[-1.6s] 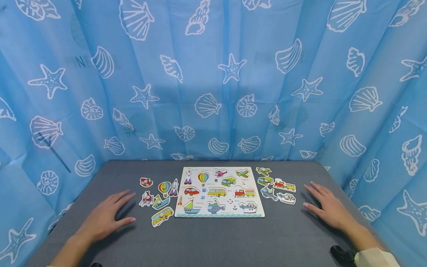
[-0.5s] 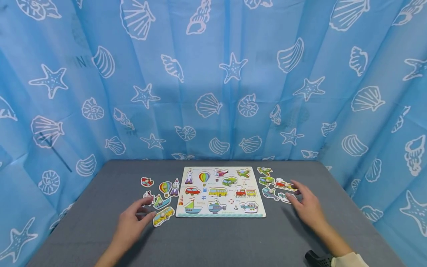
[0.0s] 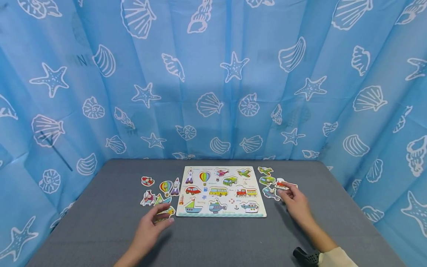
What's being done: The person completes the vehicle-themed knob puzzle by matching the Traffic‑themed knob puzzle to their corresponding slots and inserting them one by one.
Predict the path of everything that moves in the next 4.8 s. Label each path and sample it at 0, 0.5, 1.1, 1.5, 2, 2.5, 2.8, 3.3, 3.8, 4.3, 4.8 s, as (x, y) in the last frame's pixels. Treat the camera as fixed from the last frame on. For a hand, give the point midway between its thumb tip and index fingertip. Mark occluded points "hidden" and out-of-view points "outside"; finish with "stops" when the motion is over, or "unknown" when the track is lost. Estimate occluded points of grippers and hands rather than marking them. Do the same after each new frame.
blue submarine puzzle piece: (270, 193) (270, 193) (269, 192) (269, 192) (267, 194) (258, 193) (252, 195) (237, 201) (225, 206) (219, 207) (215, 207)
left hand: (176, 211) (184, 214) (189, 211) stops
right hand: (284, 187) (280, 188) (276, 192) (275, 193) (273, 195) (265, 193) (258, 194) (244, 201) (232, 205) (225, 206) (220, 205)

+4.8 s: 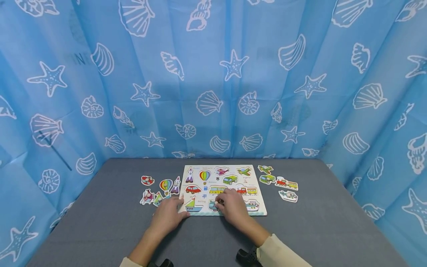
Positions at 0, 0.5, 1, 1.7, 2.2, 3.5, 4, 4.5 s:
right hand: (220, 204) (218, 204) (220, 200) (240, 196) (255, 189) (273, 181) stops

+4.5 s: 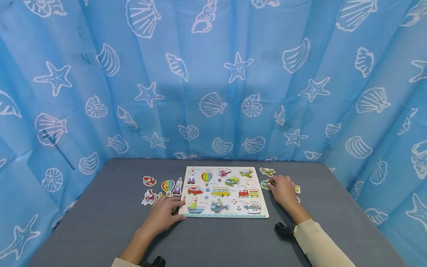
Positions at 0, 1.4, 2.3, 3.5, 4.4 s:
green truck puzzle piece: (268, 184) (248, 180) (232, 181) stops
right hand: (273, 184) (252, 180) (237, 181) (239, 177) (268, 169)

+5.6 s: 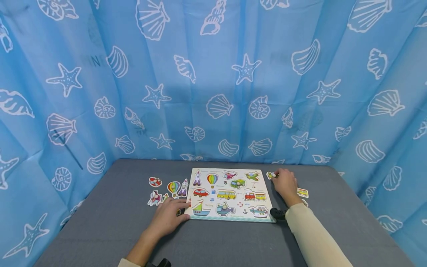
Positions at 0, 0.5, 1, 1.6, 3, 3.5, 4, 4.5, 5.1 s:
green and yellow airplane puzzle piece: (273, 176) (273, 177) (272, 179) (269, 176) (252, 175) stops
right hand: (278, 177) (277, 179) (278, 180) (275, 177) (257, 175) (256, 175) (256, 175) (256, 176) (266, 176)

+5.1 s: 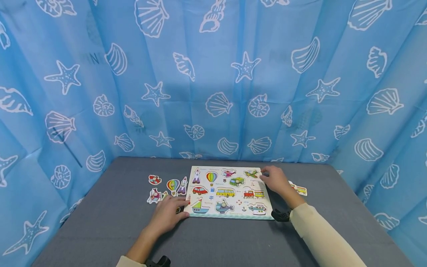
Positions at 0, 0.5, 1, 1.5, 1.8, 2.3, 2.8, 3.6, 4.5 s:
red and yellow train puzzle piece: (297, 189) (295, 188) (294, 187) (294, 187) (293, 187) (290, 185) (281, 186) (266, 191) (254, 194)
right hand: (265, 175) (282, 180) (295, 184) (297, 188) (298, 188) (293, 186) (285, 187) (270, 191) (258, 194)

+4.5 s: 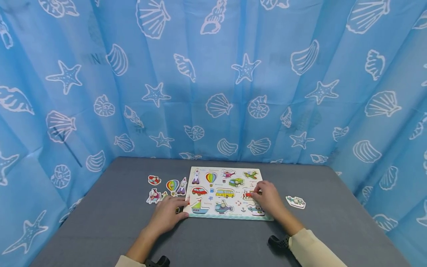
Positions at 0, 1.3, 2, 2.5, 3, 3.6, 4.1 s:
right hand: (257, 195) (255, 196) (269, 189) (290, 194) (298, 200) stops

